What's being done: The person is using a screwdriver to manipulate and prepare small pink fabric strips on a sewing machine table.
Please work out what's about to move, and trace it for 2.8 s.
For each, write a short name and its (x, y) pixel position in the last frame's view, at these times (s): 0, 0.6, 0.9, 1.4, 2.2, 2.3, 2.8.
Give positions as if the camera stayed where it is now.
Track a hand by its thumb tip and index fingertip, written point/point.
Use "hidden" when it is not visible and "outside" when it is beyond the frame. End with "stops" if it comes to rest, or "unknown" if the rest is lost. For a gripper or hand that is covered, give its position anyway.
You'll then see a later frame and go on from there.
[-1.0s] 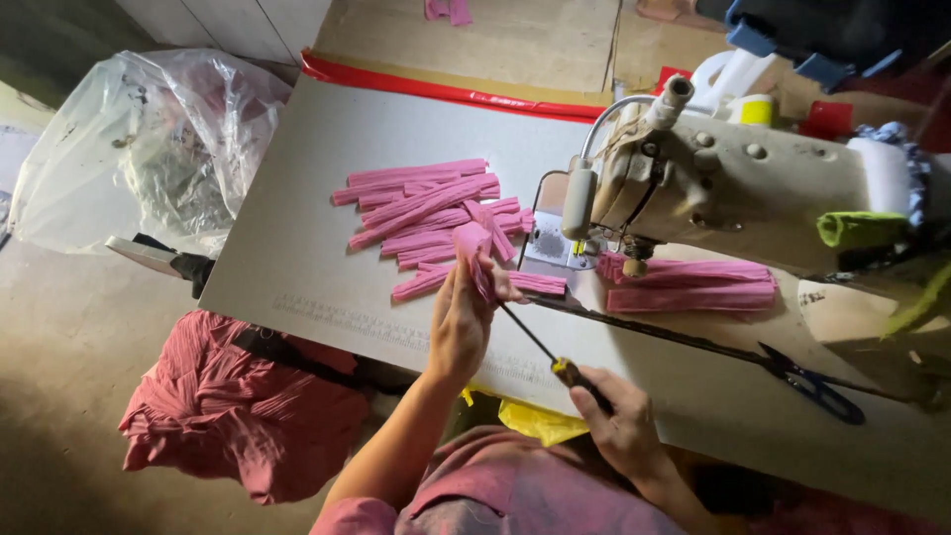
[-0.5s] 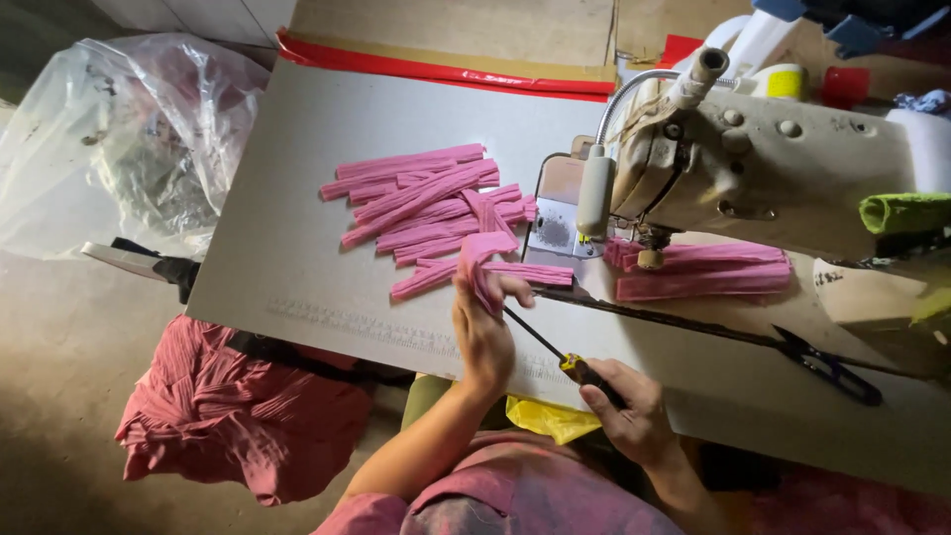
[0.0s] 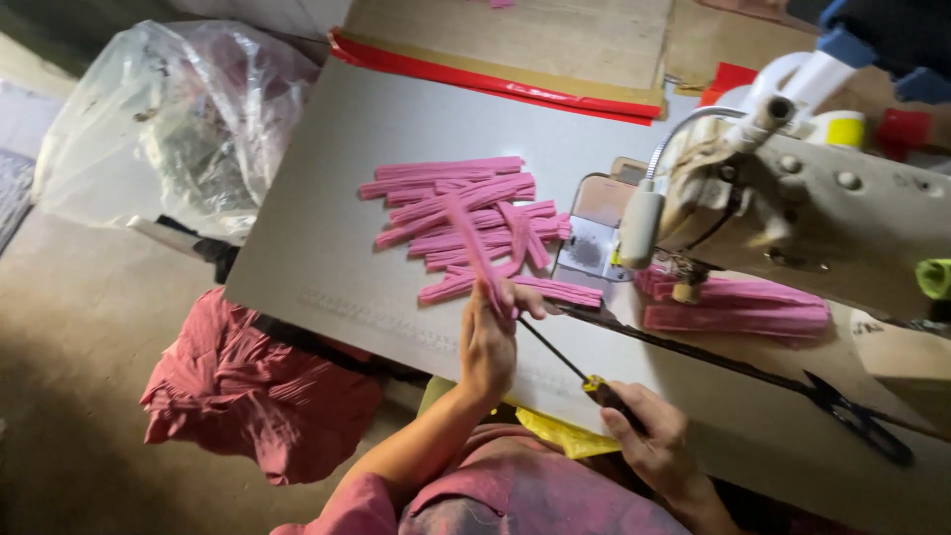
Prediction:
screwdriver with black and yellow handle: (587, 380) (564, 370) (585, 391) (588, 397) (610, 400) (592, 402) (572, 364)
pink fabric strip: (478, 256) (532, 317) (513, 311) (508, 275) (511, 275) (498, 278) (546, 310)
left hand: (477, 287)/(514, 309) (543, 348)/(579, 349) (497, 293)/(536, 315) (485, 299)/(502, 241) (480, 303)/(540, 328) (485, 313)/(497, 273) (545, 317)/(597, 329)
right hand: (609, 413)/(603, 388) (583, 399)/(571, 397) (606, 426)/(597, 401) (609, 431)/(601, 407) (635, 433)/(628, 401) (618, 433)/(604, 406) (592, 395)/(576, 394)

